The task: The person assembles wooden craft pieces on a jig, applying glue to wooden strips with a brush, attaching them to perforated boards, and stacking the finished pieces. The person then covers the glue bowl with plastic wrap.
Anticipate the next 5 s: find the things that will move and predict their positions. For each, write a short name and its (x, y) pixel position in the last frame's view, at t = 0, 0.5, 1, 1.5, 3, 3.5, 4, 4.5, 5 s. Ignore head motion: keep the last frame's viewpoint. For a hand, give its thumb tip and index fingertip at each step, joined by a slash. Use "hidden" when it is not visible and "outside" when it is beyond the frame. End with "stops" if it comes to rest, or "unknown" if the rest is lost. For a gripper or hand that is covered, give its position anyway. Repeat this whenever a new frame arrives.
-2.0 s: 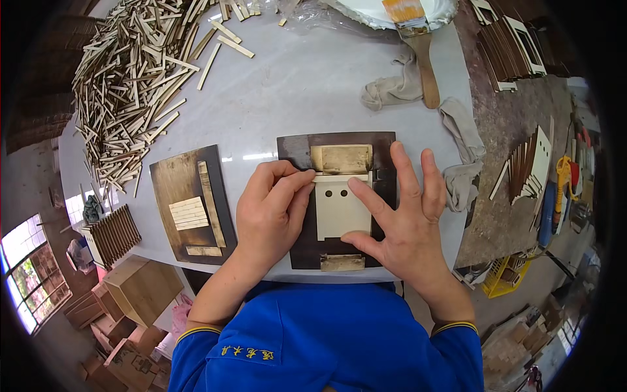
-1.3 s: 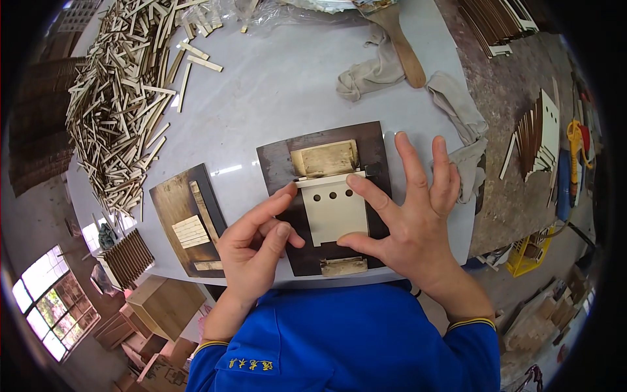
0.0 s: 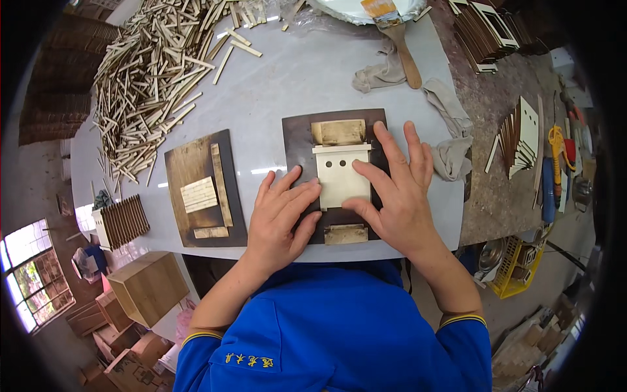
pale wooden panel with three holes: (344, 177) (343, 196) stops
thin wooden strip: (342, 149) (341, 167) stops
thin wooden strip: (201, 207) (201, 207) (215, 200) (208, 212) (341, 219) (343, 218) stops
left hand: (315, 217)/(319, 190) (210, 208)/(199, 200) (201, 209)/(198, 203) (190, 218)/(192, 206) (313, 223)/(321, 215) (313, 223)/(321, 215) (308, 246)/(316, 226) (325, 241)/(330, 215) (323, 228)/(321, 200)
right hand: (348, 204)/(360, 171) (333, 216)/(340, 206) (248, 248)/(235, 227) (244, 255)/(229, 233) (367, 232)/(360, 215) (350, 233)/(343, 217) (357, 227)/(351, 215) (361, 232)/(357, 214) (369, 229)/(368, 205)

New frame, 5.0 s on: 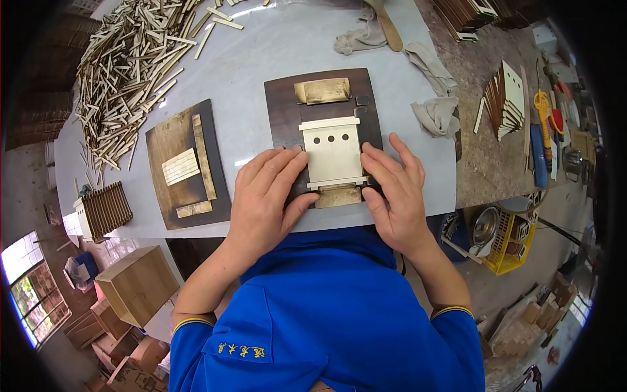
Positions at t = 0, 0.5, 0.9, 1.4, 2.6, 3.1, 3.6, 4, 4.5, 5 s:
pale wooden panel with three holes: (333, 154) (293, 148) (272, 147) (178, 162) (88, 202) (88, 201) (80, 222) stops
thin wooden strip: (329, 123) (290, 118) (266, 122) (171, 133) (82, 195) (82, 194) (76, 203) stops
thin wooden strip: (337, 182) (298, 179) (282, 174) (191, 189) hidden hidden hidden hidden hidden hidden
pale wooden panel with three holes: (513, 88) (513, 88) (513, 88) (513, 87) (467, 66) (389, 94) (323, 141) (321, 142) (330, 139) (330, 141)
thin wooden strip: (177, 157) (177, 157) (177, 157) (177, 157) (177, 157) (177, 157) (177, 157) (181, 158) (170, 148) (322, 160)
left hand: (313, 195)/(309, 162) (270, 157)/(259, 146) (252, 159)/(234, 159) (160, 174)/(149, 175) (94, 203)/(72, 199) (95, 203)/(72, 199) (167, 173)/(161, 159) (169, 169)/(166, 165) (169, 169)/(165, 161) (296, 180)/(299, 164)
right hand: (362, 193)/(359, 166) (322, 187)/(316, 159) (458, 119)/(463, 94) (509, 95)/(514, 90) (469, 93)/(468, 70) (403, 130)/(393, 102) (345, 170)/(345, 142) (353, 162)/(348, 135) (350, 171)/(346, 140) (344, 174)/(347, 144)

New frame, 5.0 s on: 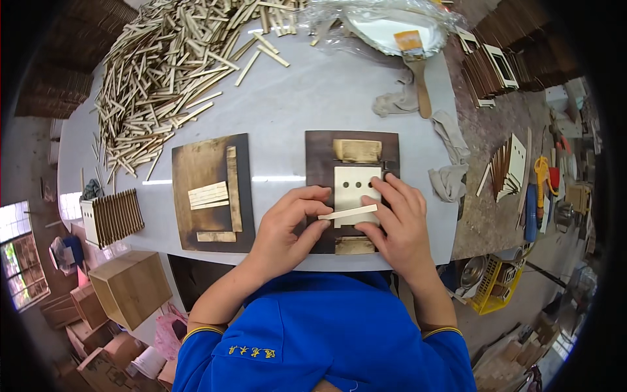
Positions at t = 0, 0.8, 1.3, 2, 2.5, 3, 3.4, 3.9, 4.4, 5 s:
thin wooden strip: (348, 213) (347, 182) (343, 174) (345, 206) (357, 182) (355, 169) (352, 167) (358, 165) (358, 168) (356, 181)
left hand: (320, 225)/(326, 213) (324, 204)/(328, 193) (319, 192)/(321, 182) (321, 221)/(324, 210) (328, 200)/(333, 188) (320, 178)/(326, 169) (310, 189)/(320, 173) (325, 197)/(331, 172) (351, 210)/(344, 167) (320, 224)/(326, 201)
right hand: (361, 223)/(368, 199) (356, 218)/(378, 182) (358, 221)/(376, 193) (357, 221)/(368, 210) (358, 224)/(369, 203) (360, 223)/(362, 176) (358, 223)/(366, 174) (356, 221)/(371, 173) (355, 222)/(368, 172) (355, 220)/(366, 195)

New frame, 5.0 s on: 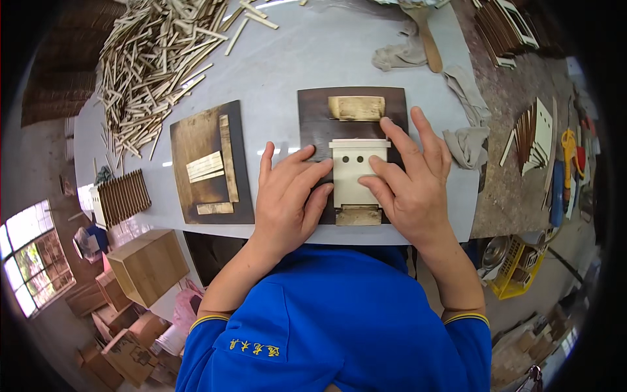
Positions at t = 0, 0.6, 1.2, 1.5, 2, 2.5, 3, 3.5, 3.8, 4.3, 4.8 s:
thin wooden strip: (207, 176) (219, 174) (215, 178) (219, 182) (268, 210) (329, 185) (357, 197) (360, 199) (359, 200) (354, 201) (361, 201)
left hand: (325, 193)/(329, 167) (202, 185)/(194, 180) (192, 184)/(190, 182) (198, 190)/(211, 174) (256, 222)/(258, 211) (306, 218)/(312, 201) (329, 213)/(336, 206) (325, 203)/(333, 196) (325, 205)/(335, 198) (313, 216)/(322, 195) (319, 223)/(327, 200)
right hand: (362, 188)/(373, 161) (280, 223)/(268, 202) (249, 216)/(231, 195) (248, 201)/(231, 176) (288, 221)/(278, 201) (375, 202)/(390, 160) (363, 192)/(388, 142) (382, 212)/(381, 188) (369, 218)/(363, 198) (366, 210)/(361, 198) (373, 210)/(368, 196)

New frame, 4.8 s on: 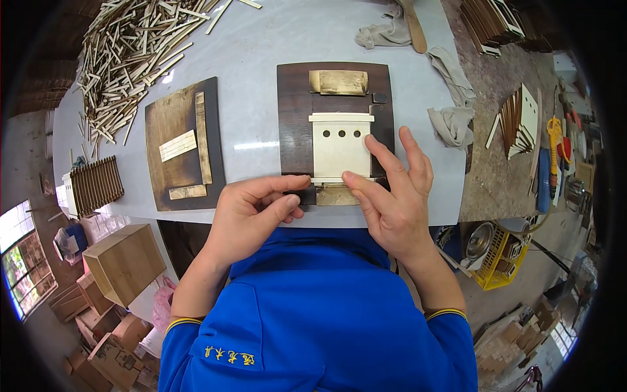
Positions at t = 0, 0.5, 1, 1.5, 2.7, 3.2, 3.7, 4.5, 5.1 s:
pale wooden panel with three holes: (342, 148) (342, 148) (329, 142) (276, 145) (307, 148) (333, 146) (334, 139) (337, 131) (341, 133)
thin wooden strip: (341, 118) (341, 118) (328, 111) (271, 120) (306, 120) (331, 113) (333, 108) (339, 99) (341, 102)
thin wooden strip: (341, 180) (345, 181) (329, 175) (285, 173) (309, 176) (336, 181) (331, 175) (337, 169) (342, 169)
left hand: (297, 204)/(305, 180) (320, 209)/(325, 175) (309, 185)/(306, 149) (257, 150)/(236, 147) (284, 144)/(266, 142) (301, 154)/(290, 146) (324, 189)/(310, 148) (332, 221)/(322, 151) unknown
right hand: (355, 190)/(349, 175) (359, 193)/(356, 170) (350, 184)/(346, 154) (432, 130)/(436, 100) (425, 155)/(421, 134) (361, 169)/(358, 147) (358, 175)/(356, 149) (363, 167)/(362, 139) (365, 166)/(366, 140)

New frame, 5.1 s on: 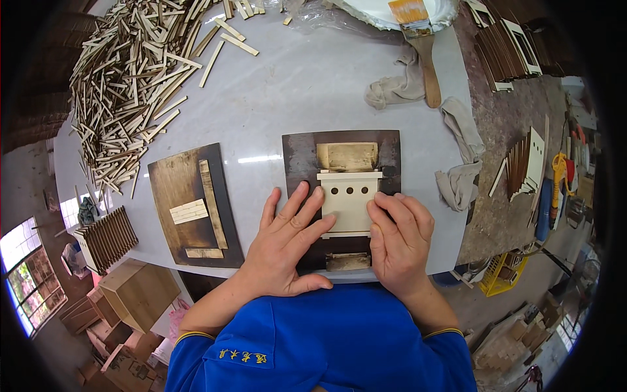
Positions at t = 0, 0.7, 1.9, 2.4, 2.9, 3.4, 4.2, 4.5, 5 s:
pale wooden panel with three holes: (349, 204) (343, 207) (349, 204) (348, 204) (347, 201) (346, 202) (347, 200) (330, 208) (292, 209)
thin wooden strip: (350, 175) (343, 179) (348, 173) (348, 173) (347, 171) (346, 171) (349, 170) (332, 179) (282, 181)
thin wooden strip: (349, 234) (345, 236) (348, 232) (348, 232) (346, 230) (346, 231) (350, 228) (327, 237) (297, 233)
right hand: (371, 229)/(372, 207) (344, 179)/(359, 190) (383, 215)/(385, 205) (379, 237)/(382, 223) (374, 236)/(380, 233) (373, 236)/(380, 230) (375, 233)/(370, 217) (363, 239)/(354, 222) (401, 212)/(400, 188)

